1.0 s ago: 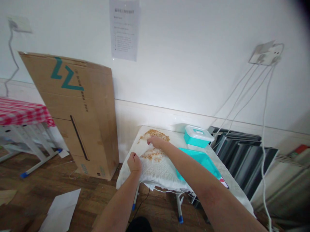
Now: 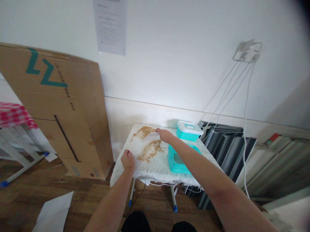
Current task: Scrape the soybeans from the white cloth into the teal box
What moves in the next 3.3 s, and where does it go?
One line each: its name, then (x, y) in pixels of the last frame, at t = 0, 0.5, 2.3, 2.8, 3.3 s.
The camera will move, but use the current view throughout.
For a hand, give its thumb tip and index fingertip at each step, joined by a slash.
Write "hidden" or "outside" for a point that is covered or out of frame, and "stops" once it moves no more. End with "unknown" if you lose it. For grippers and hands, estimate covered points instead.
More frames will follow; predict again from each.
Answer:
white slotted plastic scraper: (152, 137) (158, 131) (138, 144) (142, 151) (145, 153)
pile of yellow soybeans: (150, 143) (150, 143) (147, 137) (148, 139) (149, 139)
right hand: (161, 135)/(156, 132) (162, 135)/(161, 133) (149, 142)/(145, 140) (151, 148)/(144, 147) (154, 149)/(147, 147)

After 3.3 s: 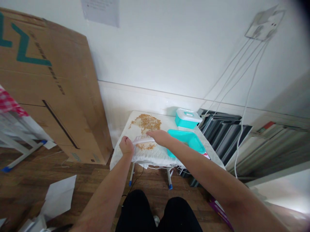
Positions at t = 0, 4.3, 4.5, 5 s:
white slotted plastic scraper: (143, 140) (129, 145) (129, 146) (136, 150)
open teal plastic box: (186, 144) (149, 188) (150, 188) (152, 185)
left hand: (127, 140)/(129, 142) (131, 178)/(131, 178) stops
right hand: (152, 135)/(146, 134) (139, 138)/(133, 136) (140, 140)/(135, 140) (150, 143)/(142, 144)

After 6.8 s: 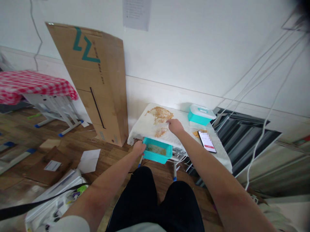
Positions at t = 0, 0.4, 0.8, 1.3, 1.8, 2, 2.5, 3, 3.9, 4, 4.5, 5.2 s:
white slotted plastic scraper: (163, 124) (167, 123) (163, 122) (160, 125) (162, 126) (166, 124) (169, 128) (169, 132) (162, 126) (158, 126) (161, 132) (164, 135)
right hand: (171, 124)/(165, 123) (176, 124)/(173, 121) (169, 124)/(167, 122) (167, 127)/(163, 124) (170, 128)/(166, 125) (174, 127)/(172, 124) (176, 130)/(175, 128) (175, 134)/(174, 133) (171, 127)/(166, 123) (169, 127)/(164, 124) (171, 132)/(166, 130) (174, 133)/(170, 130)

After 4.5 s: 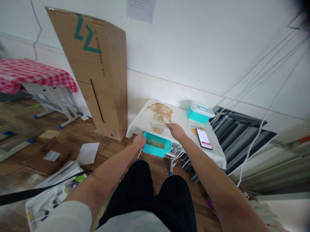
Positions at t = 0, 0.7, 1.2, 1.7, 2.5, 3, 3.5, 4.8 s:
white slotted plastic scraper: (159, 126) (162, 129) (168, 129) (165, 128) (144, 115) (145, 122) (151, 128) (169, 112)
right hand: (169, 127)/(164, 125) (172, 128)/(168, 125) (176, 128)/(174, 127) (173, 128)/(170, 126) (152, 114)/(148, 112) (154, 119)/(149, 118) (161, 126)/(154, 125) (177, 115)/(174, 111)

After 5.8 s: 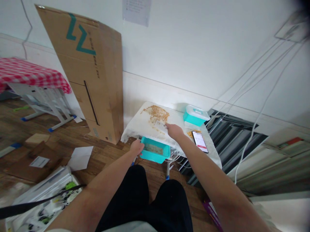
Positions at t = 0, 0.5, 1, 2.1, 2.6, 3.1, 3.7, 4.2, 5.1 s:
white slotted plastic scraper: (161, 126) (158, 131) (157, 134) (153, 136) (156, 142) (164, 146) (185, 149) (201, 126) (175, 104)
open teal plastic box: (155, 150) (155, 150) (155, 151) (155, 151) (155, 151) (156, 154) (157, 159) (182, 127) (180, 122)
right hand: (168, 128)/(165, 125) (167, 133)/(164, 131) (165, 137)/(162, 134) (164, 137)/(158, 133) (166, 143)/(159, 139) (174, 142)/(170, 137) (197, 142)/(191, 138) (212, 125)/(208, 125) (184, 103)/(184, 102)

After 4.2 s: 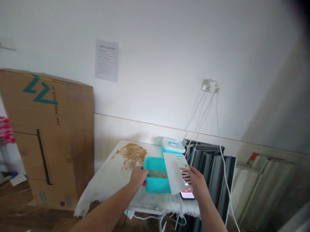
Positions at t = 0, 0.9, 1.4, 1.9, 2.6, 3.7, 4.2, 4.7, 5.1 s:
white slotted plastic scraper: (176, 172) (147, 148) (124, 140) (119, 145) (113, 153) (114, 156) (117, 158) (118, 160) (113, 158)
open teal plastic box: (158, 175) (155, 168) stops
pile of yellow soybeans: (132, 155) (132, 155) (132, 155) (132, 155) (132, 155) (132, 159) (131, 160) (130, 161) (128, 161)
left hand: (147, 174)/(147, 174) (113, 155)/(115, 154) (105, 164)/(107, 163) (103, 164)/(106, 165) (105, 164)/(107, 165) (105, 165)/(107, 165) (105, 165)/(107, 165) (105, 164)/(107, 165) (102, 162)/(104, 162)
right hand: (185, 170)/(183, 168) (154, 147)/(155, 144) (131, 139)/(129, 138) (126, 141)/(123, 140) (122, 145)/(118, 146) (123, 149)/(119, 151) (124, 150)/(121, 151) (124, 150)/(122, 151) (121, 149)/(117, 151)

